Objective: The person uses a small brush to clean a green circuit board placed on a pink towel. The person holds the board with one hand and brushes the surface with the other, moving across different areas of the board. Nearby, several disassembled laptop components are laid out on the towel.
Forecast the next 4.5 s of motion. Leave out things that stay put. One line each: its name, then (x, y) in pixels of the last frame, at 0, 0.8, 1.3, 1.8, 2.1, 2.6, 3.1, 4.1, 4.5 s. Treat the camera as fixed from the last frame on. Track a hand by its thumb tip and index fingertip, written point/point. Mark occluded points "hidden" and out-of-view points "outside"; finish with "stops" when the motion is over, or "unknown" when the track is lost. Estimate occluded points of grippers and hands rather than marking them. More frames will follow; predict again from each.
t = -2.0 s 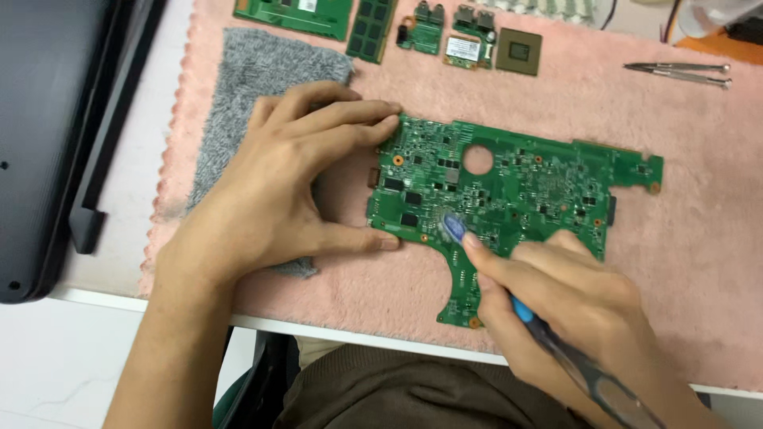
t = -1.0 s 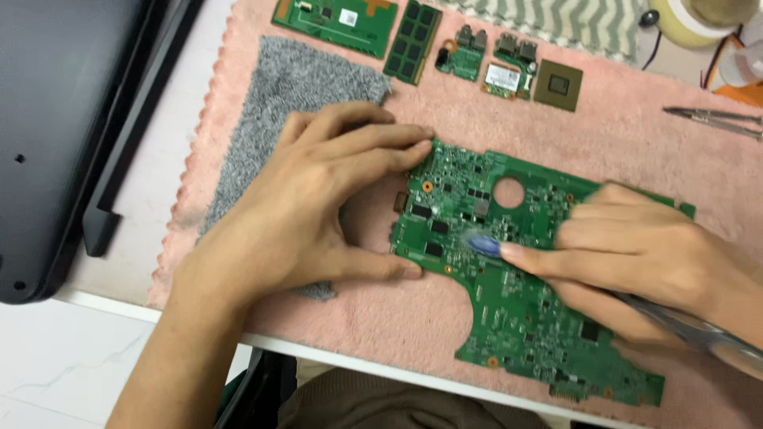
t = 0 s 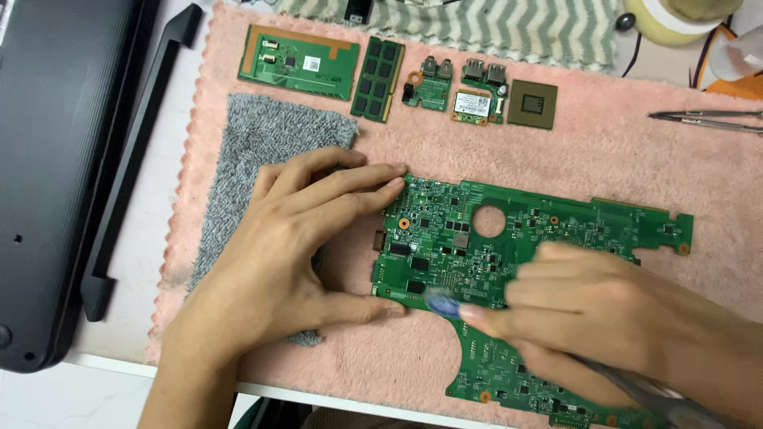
blue and gray toothbrush: (584, 362) (607, 304) (579, 389) (532, 400) (537, 419) (623, 374) (509, 335) (473, 410) (520, 419)
left hand: (400, 319)/(401, 186) (399, 317)/(403, 185) (398, 318)/(402, 184) (398, 317)/(401, 186) (394, 317)/(399, 187) (415, 339)/(417, 155) (441, 338)/(480, 188) (440, 342)/(483, 206) (438, 347)/(480, 212)
right hand: (506, 317)/(452, 309) (523, 272)/(482, 255) (505, 360)/(449, 332) (481, 355)/(446, 319) (508, 372)/(453, 337) (566, 311)/(555, 244) (490, 315)/(475, 256) (456, 394)/(464, 400) (488, 405)/(461, 348)

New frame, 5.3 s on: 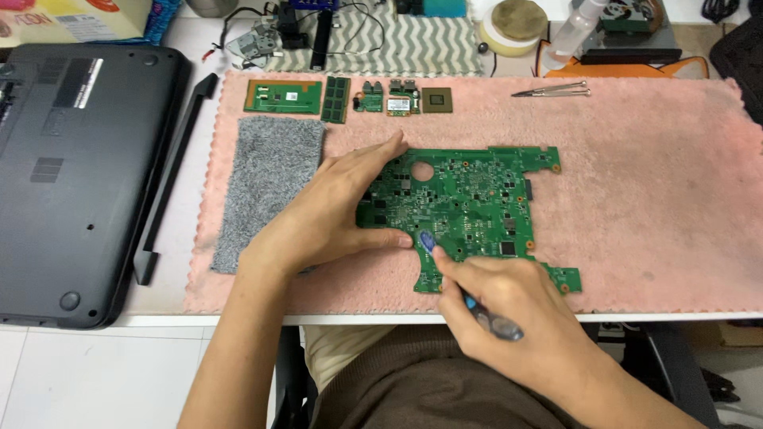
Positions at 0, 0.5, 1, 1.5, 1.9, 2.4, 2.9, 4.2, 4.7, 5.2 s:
blue and gray toothbrush: (471, 304) (523, 201) (526, 221) (537, 184) (521, 208) (531, 194) (525, 205) (528, 194) (527, 181) (513, 216)
left hand: (407, 248)/(405, 137) (408, 246)/(404, 137) (408, 246)/(400, 138) (410, 246)/(398, 135) (415, 235)/(400, 134) (415, 230)/(400, 132) (417, 235)/(398, 133) (418, 240)/(401, 140) (412, 243)/(400, 133) (410, 252)/(399, 136)
right hand: (444, 285)/(421, 261) (486, 192)/(460, 175) (479, 220)/(455, 205) (488, 181)/(470, 169) (494, 213)/(456, 187) (494, 238)/(461, 219) (474, 235)/(463, 224) (497, 202)/(469, 196) (486, 198)/(460, 192) (470, 230)/(441, 217)

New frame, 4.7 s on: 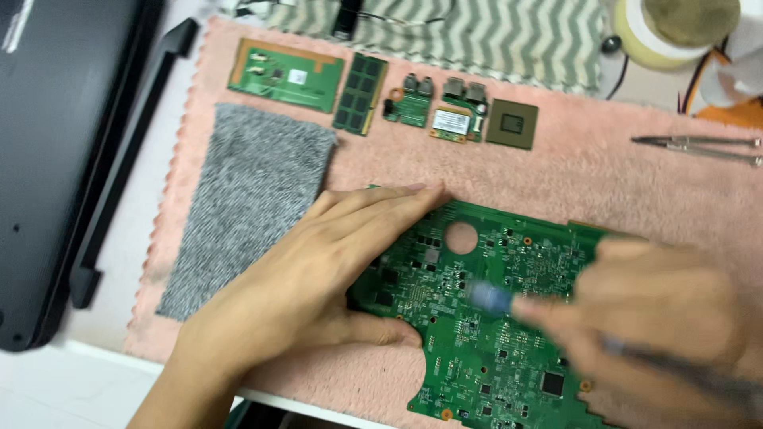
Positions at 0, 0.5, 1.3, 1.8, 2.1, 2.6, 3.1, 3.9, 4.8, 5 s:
blue and gray toothbrush: (620, 347) (577, 396) outside outside (612, 411) (577, 402) (590, 405) outside outside outside
left hand: (414, 352)/(434, 191) (409, 360)/(430, 204) (406, 355)/(434, 209) (400, 375)/(437, 212) (404, 375)/(436, 217) (407, 365)/(437, 213) (412, 361)/(438, 214) (407, 352)/(439, 219) (418, 359)/(447, 218) (422, 361)/(450, 220)
right hand: (540, 337)/(502, 309) (502, 370)/(464, 344) (493, 388)/(459, 372) (481, 386)/(444, 370) (522, 370)/(484, 358) (501, 370)/(471, 354) (505, 376)/(481, 359) outside/(439, 424) outside/(459, 424) outside/(459, 414)

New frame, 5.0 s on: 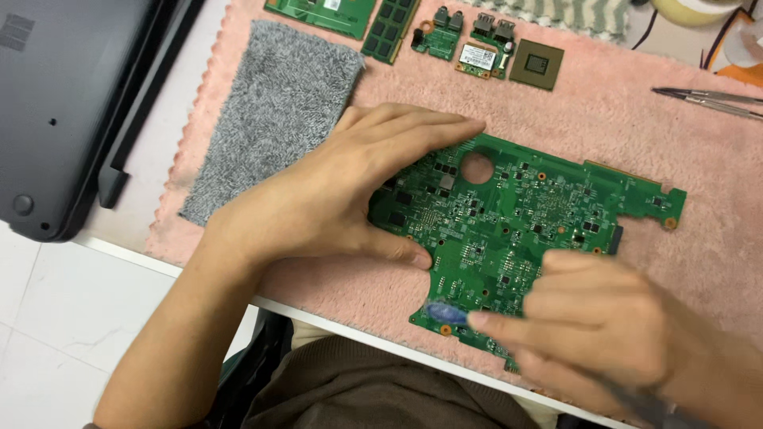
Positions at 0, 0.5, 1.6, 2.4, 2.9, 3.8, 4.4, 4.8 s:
blue and gray toothbrush: (563, 366) (595, 319) (599, 389) (647, 354) (643, 303) (652, 248) (663, 194) (680, 196)
left hand: (434, 268)/(476, 128) (433, 269)/(472, 130) (435, 266)/(472, 133) (431, 270)/(477, 128) (435, 266)/(482, 125) (429, 257)/(481, 161) stops
right hand: (510, 356)/(465, 318) (522, 295)/(495, 273) (515, 373)/(499, 361) (570, 340)/(520, 325) (576, 290)/(552, 273) (566, 231)/(541, 214) (581, 185)/(561, 157) (595, 176)/(581, 153)

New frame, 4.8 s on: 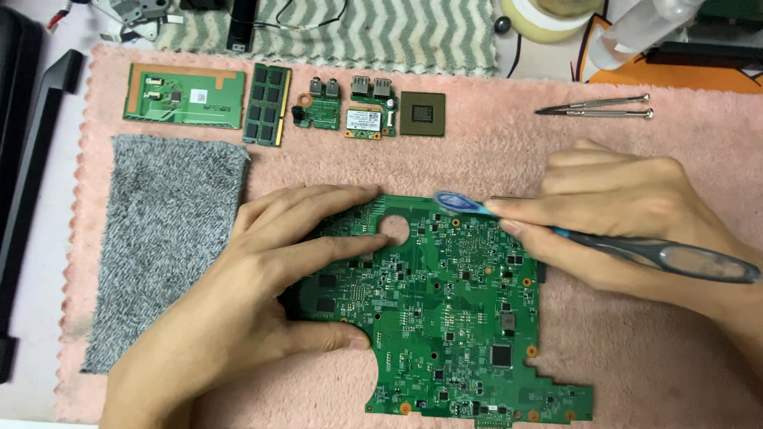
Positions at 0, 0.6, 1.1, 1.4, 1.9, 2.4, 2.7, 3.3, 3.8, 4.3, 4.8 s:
blue and gray toothbrush: (578, 237) (581, 288) (516, 313) (484, 296) (470, 361) (475, 380) (470, 420) outside outside outside outside
left hand: (368, 346)/(392, 236) (368, 347)/(394, 238) (362, 352)/(392, 238) (358, 352)/(387, 247) (355, 359)/(384, 261) (352, 378)/(383, 268) (355, 365)/(384, 262) (356, 362)/(382, 258) stops
right hand: (501, 225)/(481, 209) (511, 261)/(490, 237) (479, 267)/(452, 230) (461, 262)/(444, 222) (452, 331)/(445, 280) (455, 344)/(442, 301) (454, 375)/(442, 336) outside/(449, 412) outside outside/(475, 424) outside/(490, 421)

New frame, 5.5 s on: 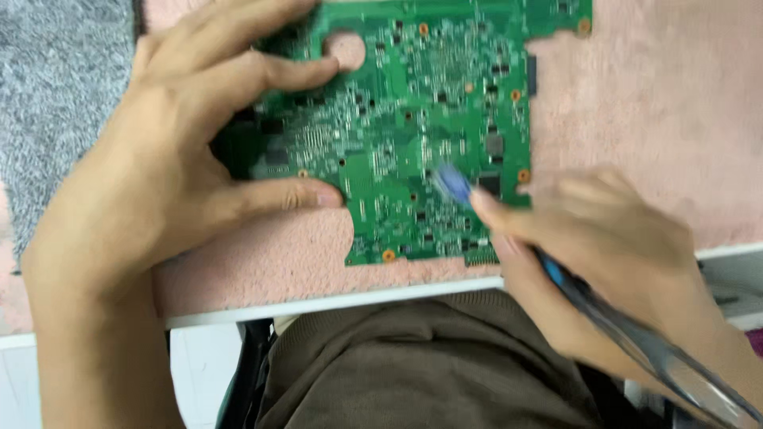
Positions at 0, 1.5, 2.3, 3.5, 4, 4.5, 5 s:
blue and gray toothbrush: (569, 286) (580, 258) (590, 171) (557, 117) (596, 105) (608, 136) (605, 123)
left hand: (333, 205)/(334, 63) (333, 199)/(334, 58) (338, 194)/(327, 52) (337, 167)/(340, 89) (340, 186)/(339, 88) (340, 181)/(342, 89) (341, 188)/(342, 71)
right hand: (511, 236)/(470, 215) (514, 211)/(477, 185) (518, 165)/(469, 94) (486, 110)/(456, 64) (521, 100)/(486, 44) (508, 100)/(577, 142) (538, 80)/(518, 99)

